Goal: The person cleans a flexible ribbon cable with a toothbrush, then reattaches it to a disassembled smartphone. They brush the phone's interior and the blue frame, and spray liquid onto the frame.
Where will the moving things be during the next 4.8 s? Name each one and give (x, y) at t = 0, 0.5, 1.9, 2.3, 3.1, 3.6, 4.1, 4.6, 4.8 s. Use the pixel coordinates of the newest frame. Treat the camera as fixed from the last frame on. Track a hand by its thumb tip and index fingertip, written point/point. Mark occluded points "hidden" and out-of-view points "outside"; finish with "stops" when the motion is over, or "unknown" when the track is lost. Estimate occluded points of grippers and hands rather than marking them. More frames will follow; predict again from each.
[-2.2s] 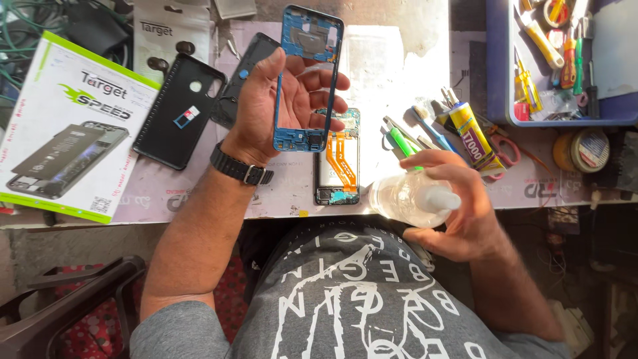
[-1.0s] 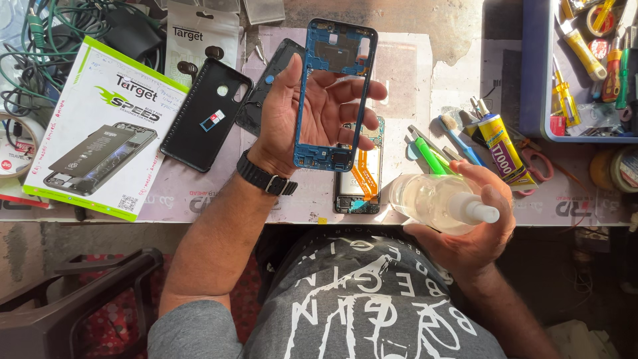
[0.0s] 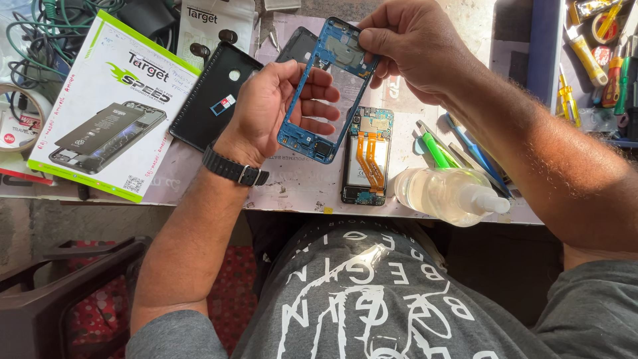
blue phone frame: (330, 91) (312, 82) (299, 93) (296, 95) (317, 78) (320, 73) (331, 78) (345, 102) (342, 99)
left hand: (289, 62)/(327, 79) (306, 71)/(303, 58) (306, 72)/(292, 61) (299, 65)/(293, 65) (251, 67)/(256, 67) (263, 92)/(269, 88) (257, 76)/(305, 99) (329, 68)/(377, 76) (324, 58)/(374, 74)
right hand: (364, 33)/(359, 37) (366, 32)/(361, 40) (350, 50)/(349, 59) (348, 54)/(346, 64) (370, 35)/(368, 39) (381, 46)/(368, 45) (395, 55)/(382, 46) (444, 43)/(432, 41) outside

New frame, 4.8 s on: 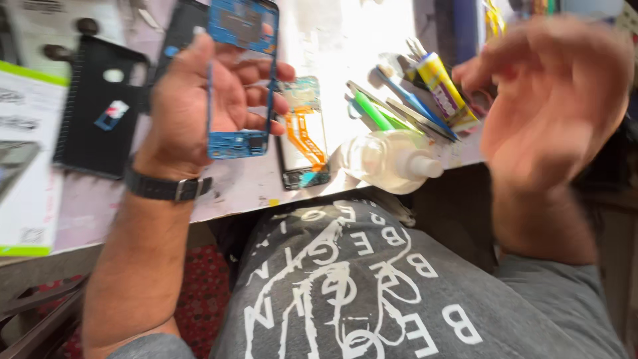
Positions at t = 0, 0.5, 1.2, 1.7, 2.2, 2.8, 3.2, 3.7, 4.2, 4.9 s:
blue phone frame: (242, 76) (259, 76) (270, 103) (273, 125) (278, 132) (278, 132) (282, 131) (281, 94) (272, 90) (252, 97)
clear spray bottle: (389, 160) (408, 153) (402, 179) (416, 173) (376, 117) (384, 113) (379, 130) (332, 174) (320, 195) (322, 183)
left hand: (196, 30)/(276, 38) (217, 40)/(280, 56) (234, 54)/(302, 73) (241, 73)/(312, 90) (250, 80)/(318, 99) (251, 79)/(319, 102) (259, 75)/(320, 100) (242, 50)/(309, 58) (230, 55)/(296, 57) (197, 57)/(275, 56)
right hand: (570, 153)/(561, 29) (393, 172)/(445, 120) (427, 184)/(442, 59) (440, 171)/(420, 53) (356, 137)/(359, 69) (361, 136)/(383, 61) (356, 152)/(370, 75) (323, 193)/(306, 133) (311, 211)/(291, 162) (314, 194)/(299, 152)

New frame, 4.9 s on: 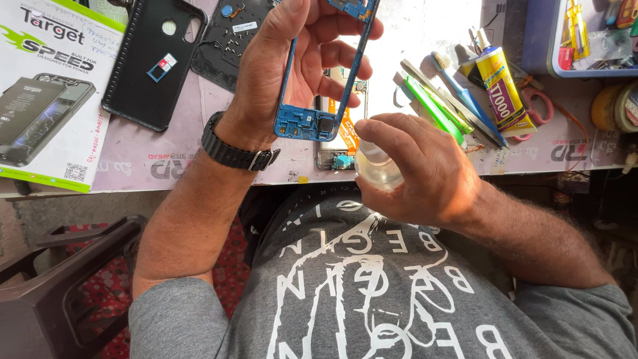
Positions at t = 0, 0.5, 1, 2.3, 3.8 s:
blue phone frame: (327, 58) (313, 33) (319, 37) (329, 40) (343, 39)
clear spray bottle: (379, 163) (528, 21) hidden hidden hidden
blue toothbrush: (465, 98) (465, 98) (465, 98) (345, 117) (339, 117)
left hand: (286, 2)/(357, 17) outside outside/(343, 17) outside/(360, 2) outside/(372, 15)
right hand: (364, 174)/(366, 124) (528, 66)/outside unknown

